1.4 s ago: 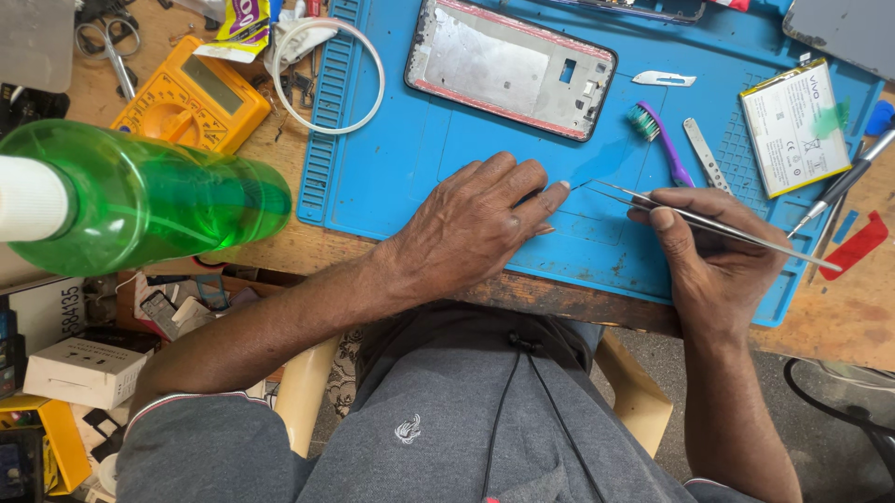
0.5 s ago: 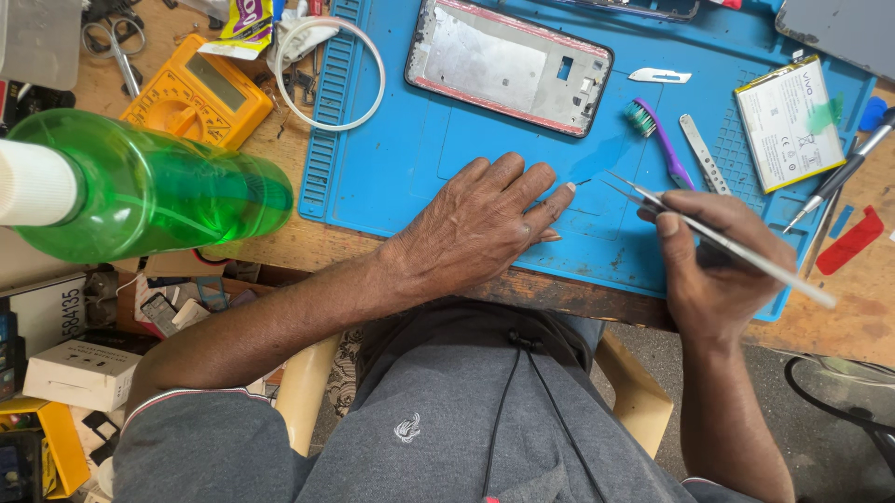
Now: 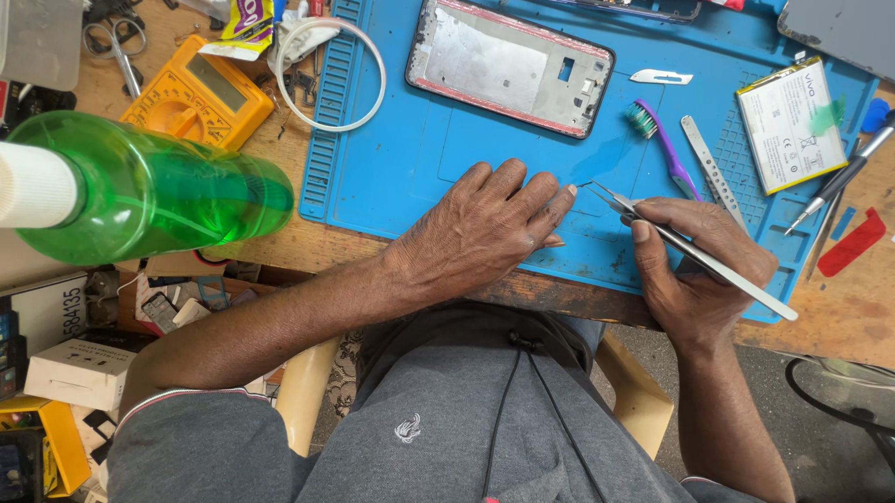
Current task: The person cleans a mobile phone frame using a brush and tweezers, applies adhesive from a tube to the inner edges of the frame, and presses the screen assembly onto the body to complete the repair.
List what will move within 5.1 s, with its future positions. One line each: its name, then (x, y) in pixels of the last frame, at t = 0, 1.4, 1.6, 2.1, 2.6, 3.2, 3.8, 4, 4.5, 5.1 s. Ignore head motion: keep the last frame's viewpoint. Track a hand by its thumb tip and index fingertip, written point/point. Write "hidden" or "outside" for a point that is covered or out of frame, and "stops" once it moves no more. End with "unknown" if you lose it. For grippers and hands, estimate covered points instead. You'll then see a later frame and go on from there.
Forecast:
long plain steel tweezers: (696, 254) (710, 241) (704, 241) (708, 238) (708, 238) (722, 243) (635, 215) (635, 216) (709, 242) (739, 191)
right hand: (639, 217)/(646, 214) (649, 211)/(654, 211) (646, 211)/(651, 211) (652, 210)/(658, 207) (652, 210)/(658, 207) (660, 211)/(668, 203) (603, 221)/(608, 203) (604, 220)/(608, 204) (675, 225)/(676, 196) (633, 185)/(677, 172)

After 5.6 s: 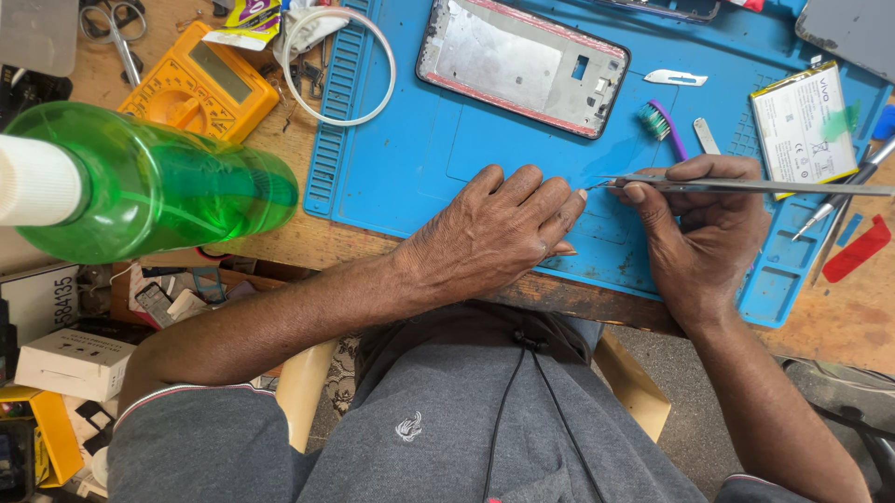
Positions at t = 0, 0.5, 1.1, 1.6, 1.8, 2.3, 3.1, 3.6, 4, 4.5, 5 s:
long plain steel tweezers: (748, 186) (748, 184) (745, 184) (746, 180) (746, 179) (751, 181) (752, 180) (751, 180) (753, 179) (758, 177) (676, 207)
purple toothbrush: (677, 142) (677, 142) (677, 142) (677, 142) (677, 142) (677, 142) (677, 142) (677, 142) (677, 142) (677, 142) (689, 180)
right hand: (638, 185)/(680, 178) (636, 185)/(678, 177) (634, 184)/(676, 177) (638, 181)/(680, 173) (638, 181)/(678, 174) (638, 180)/(681, 176) (640, 180)/(682, 175) (639, 180)/(681, 175) (643, 178)/(686, 174) (655, 171)/(702, 166) (698, 236)/(714, 219)

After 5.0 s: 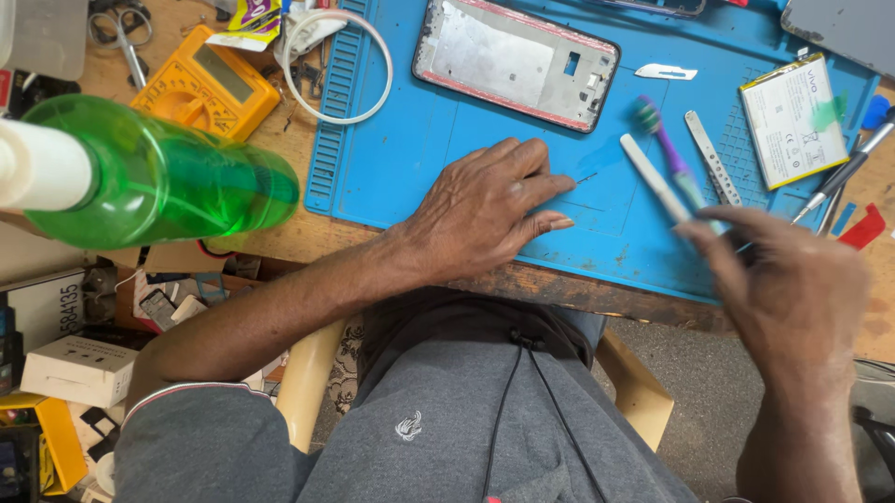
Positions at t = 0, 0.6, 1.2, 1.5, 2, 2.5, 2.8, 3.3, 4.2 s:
long plain steel tweezers: (671, 201) (672, 182) stops
purple toothbrush: (682, 173) (812, 110) (638, 213) (616, 215) (629, 213) (643, 207) (633, 210) (646, 207) (608, 176)
left hand: (567, 231)/(563, 190) (545, 236)/(561, 184) stops
right hand: (693, 228)/(709, 212) (817, 160)/(819, 132) (648, 247)/(634, 194) (638, 250)/(608, 204) (646, 256)/(626, 212) (659, 256)/(641, 204) (657, 249)/(628, 199) (666, 258)/(646, 208) (600, 188)/(616, 180)

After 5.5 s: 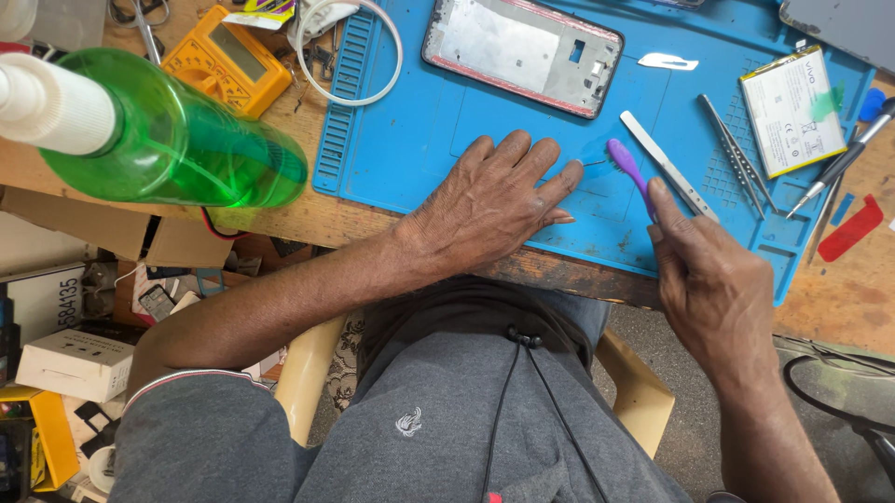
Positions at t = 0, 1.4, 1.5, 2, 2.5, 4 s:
purple toothbrush: (649, 200) (649, 196) (687, 171) (640, 160) (658, 159) (662, 166)
left hand: (567, 221)/(570, 168) (563, 219)/(572, 162) (566, 221)/(572, 162) (571, 218)/(575, 167) (568, 188)/(579, 152) (561, 235)/(588, 181)
right hand: (649, 231)/(652, 180) (661, 233)/(645, 179) (690, 218)/(686, 167) (642, 180)/(649, 147) (656, 182)/(657, 157) (681, 190)/(666, 172)

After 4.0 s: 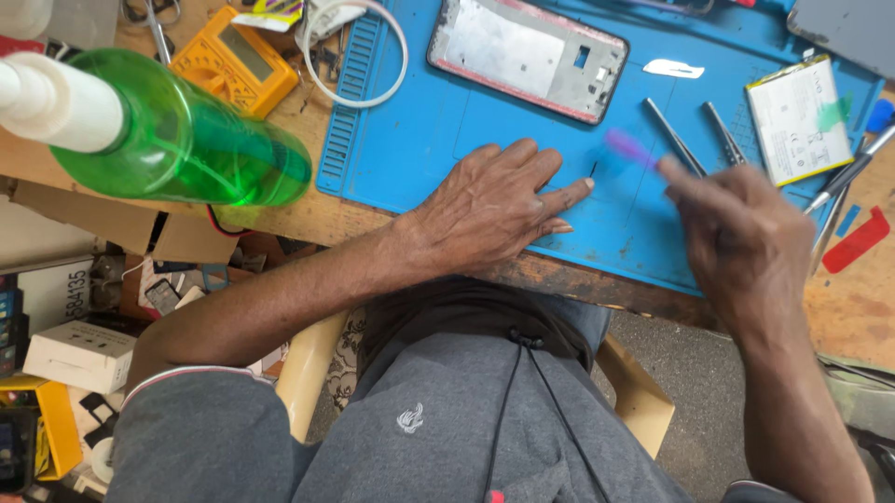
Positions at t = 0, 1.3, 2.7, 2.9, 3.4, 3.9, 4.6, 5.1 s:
long plain steel tweezers: (685, 151) (781, 157) (689, 84) stops
purple toothbrush: (664, 170) (753, 116) stops
tiny thin black strip: (593, 169) (592, 172) (583, 170) (591, 158) (613, 125) stops
left hand: (564, 238)/(591, 185) (560, 239)/(583, 190) (564, 161)/(567, 132) (577, 137)/(580, 119) (609, 128)/(589, 133) (605, 115)/(578, 128) (598, 104)/(570, 121) (603, 113)/(583, 119)
right hand: (684, 195)/(669, 177) (736, 178)/(761, 173) (603, 173)/(606, 160) (620, 146)/(631, 138) (624, 132)/(623, 136) stops

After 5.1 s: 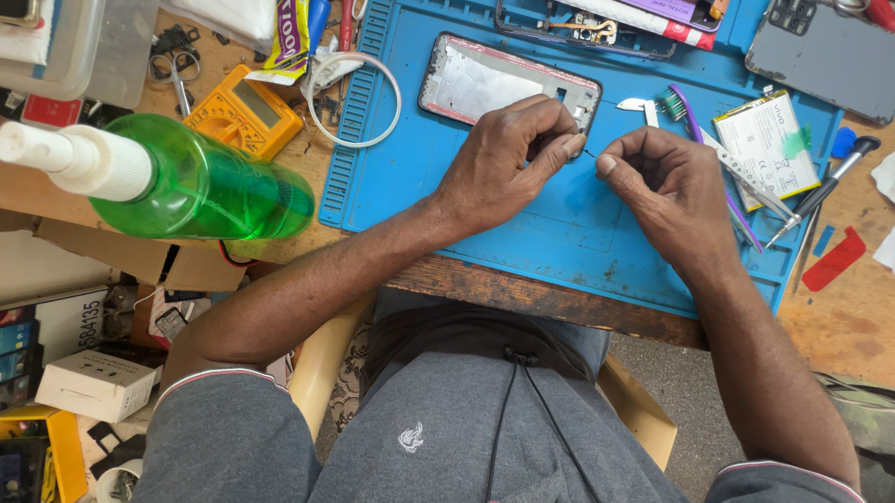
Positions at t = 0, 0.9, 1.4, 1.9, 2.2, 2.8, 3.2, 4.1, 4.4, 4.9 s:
long plain steel tweezers: (652, 116) (652, 116) (652, 116) (652, 116) (652, 116) (652, 116) (711, 153) (704, 180) stops
tiny thin black strip: (590, 154) (603, 144) (612, 131) (572, 224) (548, 277) (545, 270) (498, 221) (520, 186) (540, 208) (549, 196)
phone frame with red edges: (510, 85) (510, 85) (500, 102) (570, 241) stops
left hand: (582, 146)/(565, 152) (576, 146)/(570, 140) (456, 133)/outside (518, 177)/(515, 94) (529, 277)/(528, 258) (528, 268)/(529, 265) (487, 211)/(486, 212) (506, 181)/(506, 189) (528, 190)/(529, 197) (535, 193)/(541, 195)
right hand: (600, 166)/(602, 167) (611, 155)/(613, 161) (619, 141)/(619, 140) (644, 190)/(643, 197) (561, 283)/(565, 282) (572, 267)/(574, 261) (712, 164)/(725, 129) (590, 230)/(599, 212) (558, 218)/(558, 201) (554, 206)/(554, 207)

